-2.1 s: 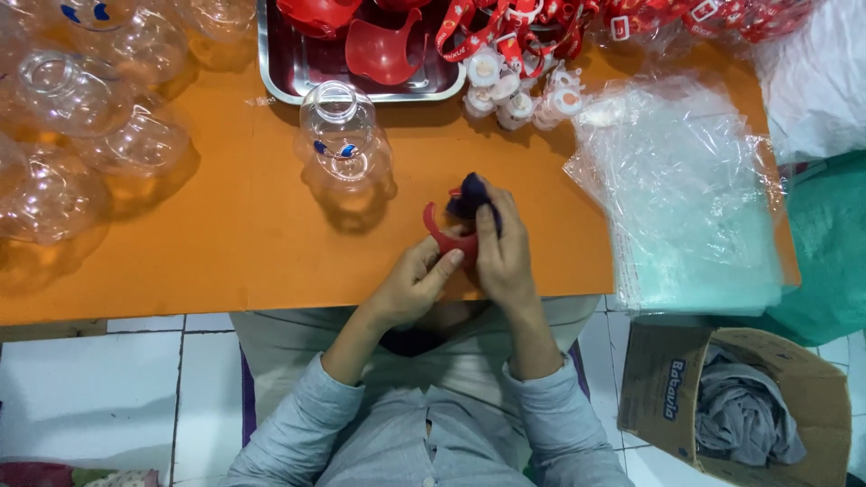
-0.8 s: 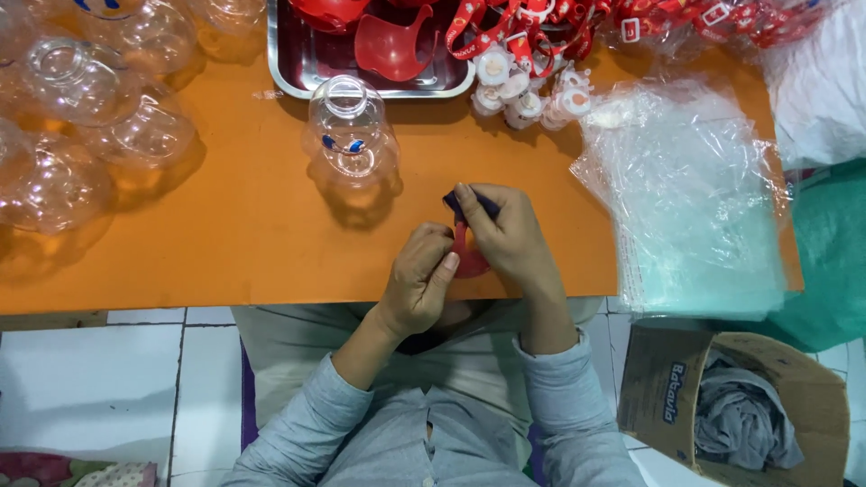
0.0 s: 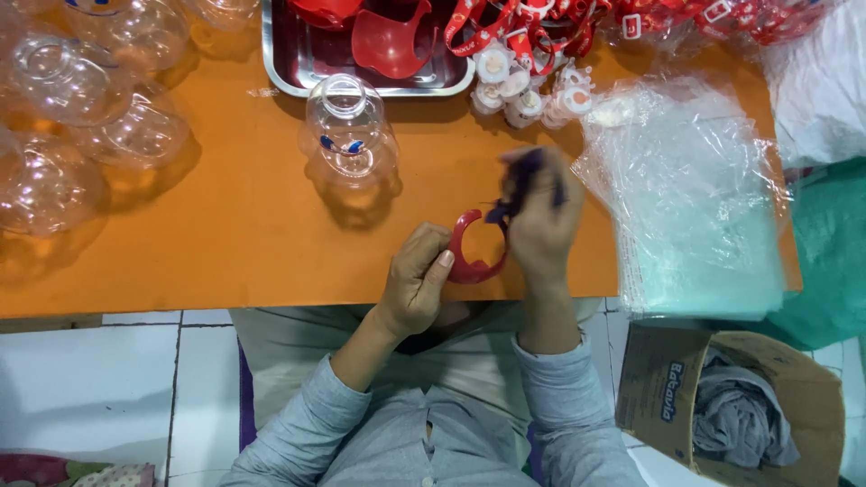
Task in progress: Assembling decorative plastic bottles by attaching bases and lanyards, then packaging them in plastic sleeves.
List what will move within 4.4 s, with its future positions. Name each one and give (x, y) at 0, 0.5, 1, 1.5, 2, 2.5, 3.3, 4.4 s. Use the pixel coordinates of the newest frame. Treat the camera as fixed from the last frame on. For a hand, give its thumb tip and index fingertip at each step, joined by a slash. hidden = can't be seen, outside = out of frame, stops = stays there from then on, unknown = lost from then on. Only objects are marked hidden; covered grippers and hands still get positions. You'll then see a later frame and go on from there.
red plastic cape-shaped bottle attachment: (474, 257) (452, 253) (455, 263) (428, 236) (427, 236) (429, 232) (422, 229) (420, 244)
navy blue cloth: (528, 181) (473, 242) (511, 218) (502, 230) (428, 214) (448, 241) (421, 263) (452, 205)
left hand: (447, 250)/(458, 265) (437, 239)/(448, 257) (501, 298)/(448, 211) (412, 236)/(423, 192) (411, 225)/(437, 199) (411, 231)/(436, 191) (385, 222)/(427, 194) (393, 220)/(435, 212)
right hand: (554, 157)/(501, 159) (487, 252)/(478, 212) (517, 212)/(491, 228) (519, 228)/(528, 227) (426, 224)/(418, 216) (451, 215)/(444, 228) (418, 270)/(401, 254) (456, 213)/(459, 204)

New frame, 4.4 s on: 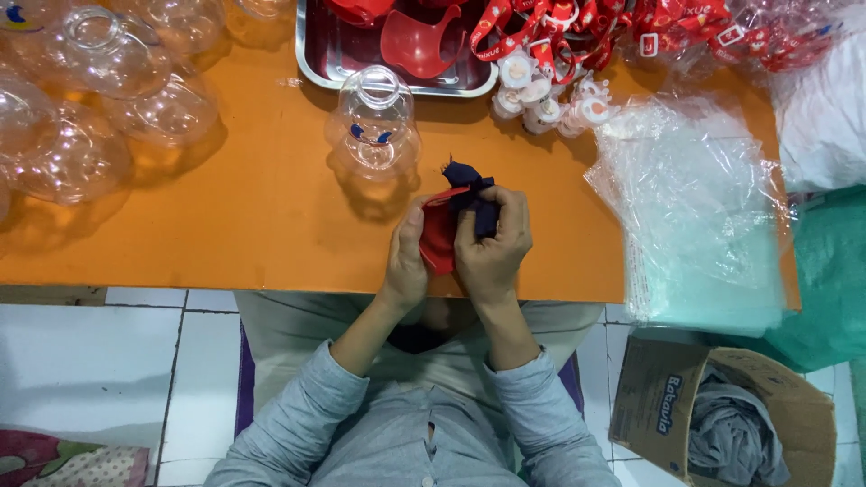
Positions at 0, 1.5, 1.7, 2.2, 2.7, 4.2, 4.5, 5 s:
red plastic cape-shaped bottle attachment: (437, 233) (454, 209) (454, 210) (459, 209) (452, 195) (456, 211) (463, 203) (452, 207)
navy blue cloth: (471, 196) (462, 231) (468, 224) (460, 206) (464, 234) (505, 214) (541, 201) (486, 163)
left hand: (412, 207)/(453, 203) (431, 209)/(466, 202) (437, 214)/(470, 203) (441, 209)/(466, 192) (419, 202)/(451, 183) (423, 186)/(442, 169) (435, 202)/(427, 174) (451, 206)/(459, 185)
right hand: (474, 204)/(478, 195) (442, 227)/(440, 216) (472, 204)/(471, 196) (462, 218)/(463, 203) (442, 260)/(439, 217) (468, 220)/(478, 189) (497, 209)/(518, 181) (487, 193)/(477, 171)

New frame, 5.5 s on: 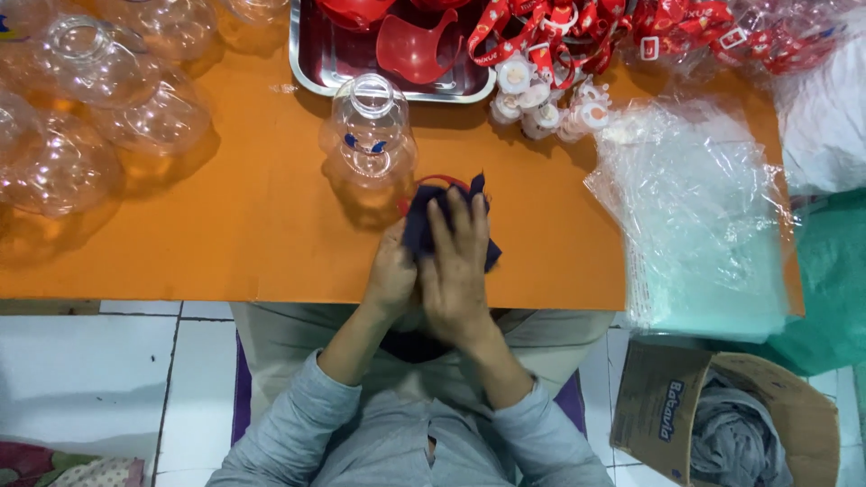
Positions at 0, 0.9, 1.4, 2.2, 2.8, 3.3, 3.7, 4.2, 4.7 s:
red plastic cape-shaped bottle attachment: (436, 189) (439, 219) (448, 194) (460, 237) (447, 210) (455, 230) (442, 188) (442, 240) (461, 194)
navy blue cloth: (444, 223) (469, 166) (460, 234) (465, 195) (484, 223) (478, 193) (434, 229) (454, 195) (431, 237)
left hand: (418, 208)/(445, 217) (438, 215)/(462, 219) (447, 259)/(464, 222) (464, 259)/(484, 246) (441, 227)/(455, 201) (455, 244)/(475, 230) (435, 246)/(458, 239) (434, 229)/(458, 229) (419, 227)/(449, 212)
right hand: (425, 249)/(431, 203) (471, 207)/(464, 178) (461, 266)/(436, 227) (497, 198)/(479, 157) (480, 239)/(480, 204) (511, 192)/(485, 167) (441, 249)/(449, 196) (492, 198)/(472, 173) (439, 242)/(465, 196)

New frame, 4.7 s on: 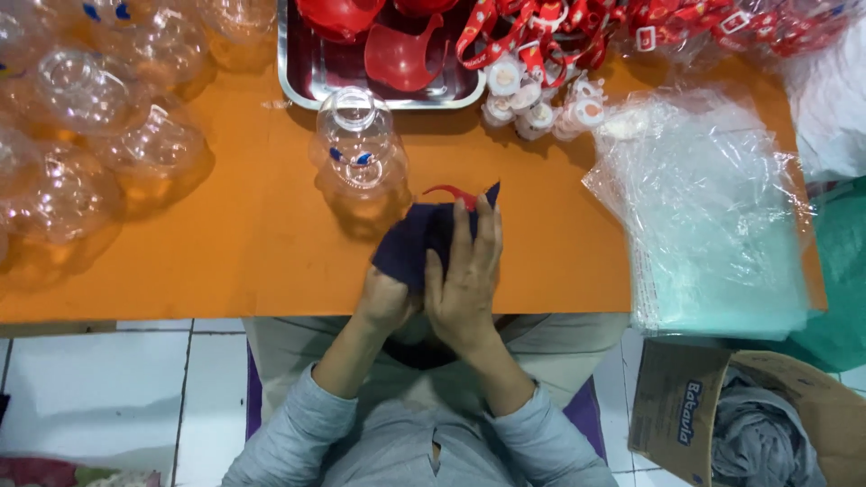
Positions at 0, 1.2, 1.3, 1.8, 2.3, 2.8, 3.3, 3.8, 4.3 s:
red plastic cape-shaped bottle attachment: (455, 199) (461, 301) (459, 298) (477, 282) (457, 252) (459, 250) (462, 265) (466, 270) (448, 264)
navy blue cloth: (424, 243) (468, 239) (466, 235) (489, 219) (540, 183) (549, 183) stops
clear plastic bottle with blue eyes: (359, 147) (359, 147) (359, 147) (359, 147) (359, 147) (359, 147) (359, 147) (413, 189) (421, 203)
left hand: (414, 234)/(443, 218) (424, 244)/(450, 281) (419, 233)/(447, 265) (511, 311)/(473, 236) (486, 282)/(444, 227) (491, 269)/(445, 229) (410, 139)/(287, 95) (412, 225)/(423, 128) (462, 251)/(402, 151)
right hand: (432, 248)/(456, 201) (482, 237)/(469, 251) (485, 237)/(471, 254) (514, 214)/(506, 251) (527, 199)/(546, 184) (486, 244)/(467, 227) (493, 237)/(468, 240) (495, 240)/(472, 246) (474, 234)/(457, 244)

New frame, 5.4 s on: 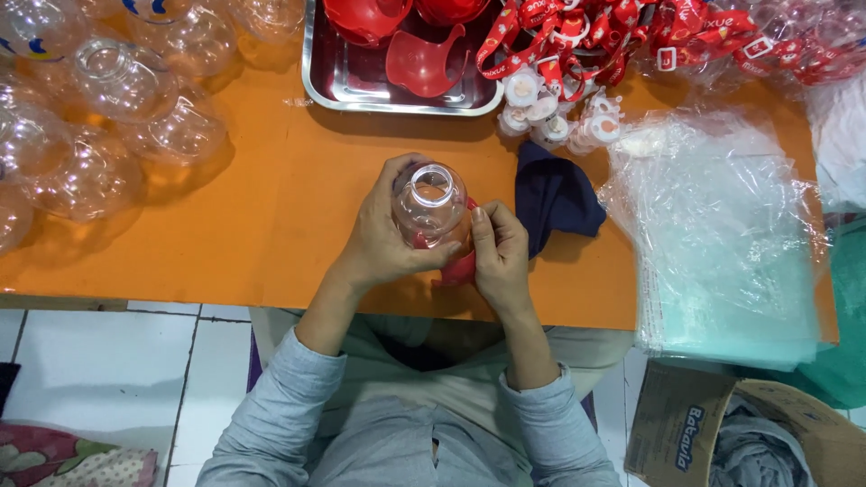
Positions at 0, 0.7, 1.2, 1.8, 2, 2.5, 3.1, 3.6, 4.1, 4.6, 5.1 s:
red plastic cape-shaped bottle attachment: (457, 260) (444, 230) (451, 212) (437, 156) (425, 158) (421, 152) (418, 158) (418, 158) (411, 142) (415, 131) (415, 131)
clear plastic bottle with blue eyes: (430, 208) (444, 220) (443, 203) (434, 163) (423, 166) (419, 162) (416, 166) (416, 166) (412, 152) (416, 141) (416, 141)
left hand: (456, 249)/(428, 162) (474, 255)/(436, 178) (430, 267)/(409, 160) (426, 221)/(410, 129) (437, 223)/(405, 127) (439, 219)/(399, 134) (439, 216)/(400, 124) (440, 216)/(397, 117) (435, 206)/(390, 108) (405, 207)/(354, 150) (526, 252)/(529, 235)
right hand: (479, 210)/(467, 232) (531, 214)/(513, 175) (422, 258)/(470, 146) (414, 217)/(440, 115) (417, 219)/(440, 119) (410, 217)/(435, 117) (411, 217)/(434, 120) (417, 212)/(437, 117) (419, 203)/(446, 111) (503, 151)/(517, 104) outside

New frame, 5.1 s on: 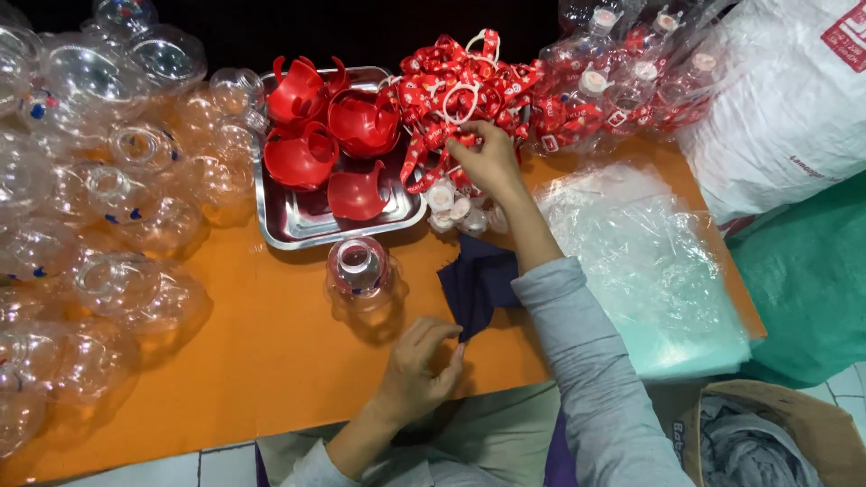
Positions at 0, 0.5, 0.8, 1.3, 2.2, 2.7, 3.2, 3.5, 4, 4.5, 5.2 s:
red lanyard with white ring: (460, 110) (473, 97) (528, 74) (451, 314) (426, 359) (441, 320) (369, 329) (353, 337) (362, 332) (366, 332) (360, 343)
left hand: (461, 347)/(460, 332) (458, 337)/(458, 328) (459, 328)/(461, 322) (415, 298)/(443, 253) (400, 316)/(416, 330) (315, 355)/(331, 371) (235, 321)/(246, 334) (264, 333)/(249, 330) (249, 333)/(242, 347) (334, 334)/(304, 294) (295, 332)/(281, 347)
right hand: (450, 142)/(459, 129) (469, 103)/(474, 94) (549, 60)/(561, 55) (455, 242)/(450, 218) (440, 321)/(438, 336) (523, 273)/(498, 294) (489, 298)/(488, 308) (450, 353)/(449, 316) (486, 289)/(484, 312) (446, 314)/(448, 317) (465, 315)/(467, 333)

